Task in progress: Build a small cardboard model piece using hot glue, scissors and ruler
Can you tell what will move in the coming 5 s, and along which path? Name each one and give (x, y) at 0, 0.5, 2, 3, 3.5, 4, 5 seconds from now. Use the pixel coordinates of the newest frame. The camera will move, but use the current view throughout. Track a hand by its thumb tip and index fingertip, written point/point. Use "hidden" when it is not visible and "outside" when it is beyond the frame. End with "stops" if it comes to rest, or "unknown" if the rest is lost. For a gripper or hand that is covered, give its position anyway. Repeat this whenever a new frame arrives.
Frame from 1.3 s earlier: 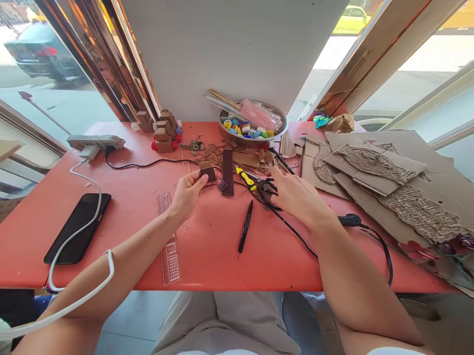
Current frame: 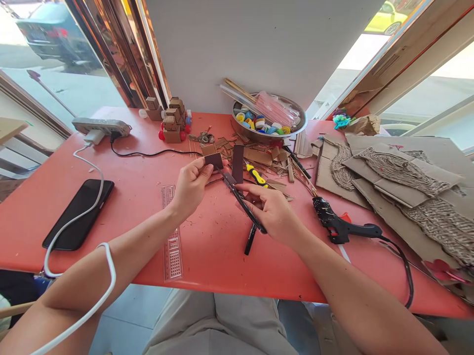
small folded cardboard piece: (213, 159) (211, 158) (211, 158) (208, 153) (209, 154) (228, 180) (213, 162)
black scissors: (244, 202) (244, 195) (240, 203) (244, 201) (240, 204) (263, 177) (243, 204)
left hand: (221, 164)/(220, 164) (221, 164)/(221, 165) (221, 165)/(223, 167) (211, 165)/(221, 160) (213, 164)/(223, 160) (225, 164)/(219, 175) (221, 161)/(220, 169)
right hand: (226, 199)/(222, 196) (231, 196)/(226, 200) (229, 200)/(221, 193) (225, 198)/(215, 194) (222, 200)/(216, 191) (237, 188)/(245, 166) (224, 197)/(228, 185)

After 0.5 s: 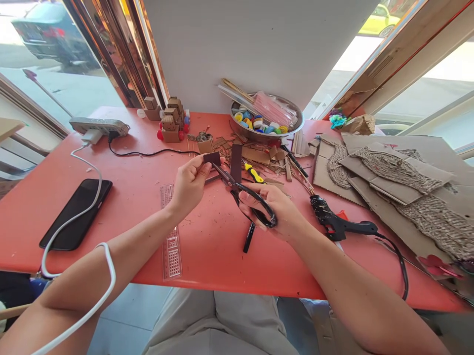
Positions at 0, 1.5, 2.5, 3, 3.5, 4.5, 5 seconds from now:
small folded cardboard piece: (210, 157) (211, 157) (207, 152) (208, 153) (227, 179) (212, 161) (210, 158)
black scissors: (243, 192) (239, 202) (243, 199) (239, 203) (262, 175) (242, 202) (237, 201)
left hand: (220, 162)/(220, 164) (220, 164)/(222, 166) (210, 164)/(220, 159) (212, 163)/(222, 159) (224, 163)/(219, 174) (220, 160)/(219, 168) (219, 160)/(220, 165)
right hand: (230, 194)/(225, 198) (228, 199)/(220, 192) (224, 196)/(214, 193) (221, 198)/(215, 190) (236, 186)/(243, 165) (223, 196)/(227, 184) (227, 198)/(219, 187)

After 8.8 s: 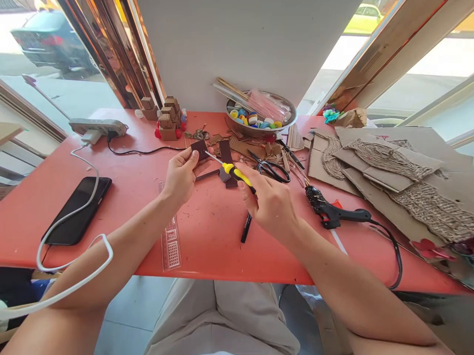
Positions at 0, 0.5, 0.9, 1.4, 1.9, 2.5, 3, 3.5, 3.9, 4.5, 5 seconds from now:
small folded cardboard piece: (199, 150) (196, 147) (191, 142) (189, 138) (212, 153) (212, 151) (222, 158) (217, 153) (217, 155) (217, 157) (219, 160)
yellow and black screwdriver: (233, 172) (229, 176) (225, 181) (222, 177) (228, 174) (226, 183) (226, 184) (227, 178) (226, 185) (226, 191) (225, 190)
left hand: (201, 146)/(206, 147) (199, 146)/(205, 152) (200, 144)/(207, 148) (194, 145)/(206, 144) (224, 168)/(232, 156) (218, 157)/(226, 159) (227, 170)/(236, 171) (220, 167)/(233, 166) (216, 171)/(232, 171) (210, 176)/(229, 174) (216, 175)/(233, 173)
right hand: (234, 182)/(223, 167) (231, 188)/(224, 175) (220, 177)/(224, 194) (220, 184)/(222, 196) (223, 183)/(233, 191) (211, 187)/(226, 203) (211, 192)/(217, 200) (217, 185)/(223, 186) (216, 194)/(225, 202) (215, 197)/(230, 212) (210, 196)/(221, 205)

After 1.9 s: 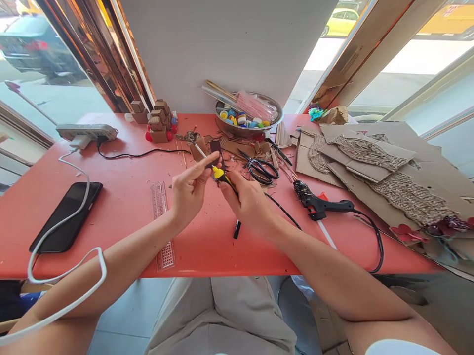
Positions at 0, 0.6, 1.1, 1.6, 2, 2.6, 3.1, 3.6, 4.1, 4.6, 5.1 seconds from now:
small folded cardboard piece: (201, 153) (201, 151) (211, 158) (206, 153) (206, 155) (205, 157) (208, 159) (192, 151) (209, 169) (219, 167) (193, 149)
yellow and black screwdriver: (218, 173) (216, 181) (217, 183) (218, 177) (216, 183) (215, 188) (215, 188) (228, 175) (239, 169) (238, 169) (221, 181)
left hand: (213, 167)/(221, 155) (207, 157)/(216, 159) (216, 169)/(226, 169) (208, 166)/(222, 165) (205, 170)/(222, 170) (200, 175)/(219, 173) (205, 173)/(223, 172) (187, 137)/(190, 150) (205, 153)/(205, 159) (230, 179)/(232, 175) (199, 150)/(203, 146)
right hand: (214, 182)/(224, 190) (202, 186)/(217, 202) (203, 191)/(209, 199) (208, 185)/(215, 185) (207, 192)/(216, 200) (204, 194)/(220, 209) (201, 194)/(213, 203) (211, 189)/(223, 186) (213, 180)/(224, 179) (216, 174)/(221, 177) (214, 185)/(218, 189)

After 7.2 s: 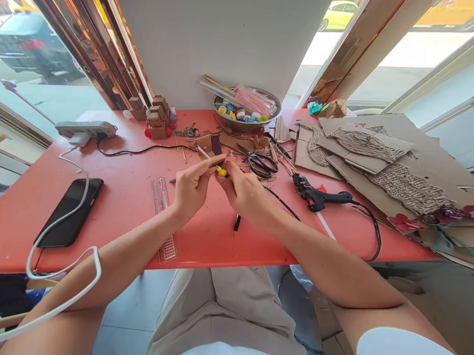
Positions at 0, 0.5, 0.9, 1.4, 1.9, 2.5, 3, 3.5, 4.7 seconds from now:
small folded cardboard piece: (207, 149) (207, 147) (209, 148) (212, 146) (211, 149) (208, 151) (189, 144) (222, 166) (223, 170)
yellow and black screwdriver: (221, 171) (219, 176) (221, 171) (219, 177) (218, 178) (217, 180) (222, 174) (243, 156) (240, 160)
left hand: (213, 164)/(225, 158) (211, 162)/(226, 158) (208, 166)/(228, 163) (210, 163)/(227, 164) (211, 168)/(226, 166) (205, 172)/(221, 171) (190, 139)/(198, 137) (221, 164)/(220, 169) (233, 176)/(224, 179)
right hand: (212, 174)/(215, 176) (201, 169)/(216, 188) (215, 173)/(219, 169) (204, 174)/(217, 193) (199, 177)/(211, 190) (199, 181)/(213, 191) (201, 183)/(222, 185) (216, 158)/(230, 164) (239, 170)/(230, 159)

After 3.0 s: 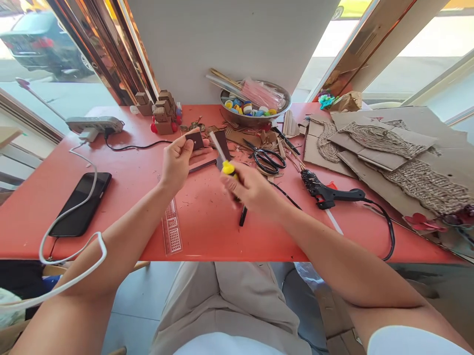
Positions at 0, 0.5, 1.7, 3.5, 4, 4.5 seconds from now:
small folded cardboard piece: (194, 139) (228, 160) (229, 165) (195, 140) (200, 144) (213, 154)
yellow and black screwdriver: (227, 168) (249, 150) (245, 155) (232, 169) stops
pink plastic straw: hidden hidden hidden hidden (241, 133) (219, 166)
left hand: (195, 134)/(203, 132) (227, 159)/(225, 164) (238, 171)/(229, 174) (204, 136)/(195, 144) (209, 142)/(199, 147) (228, 161)/(218, 156)
right hand: (206, 177)/(227, 180) (222, 152)/(236, 159) (244, 166)/(236, 154) unknown

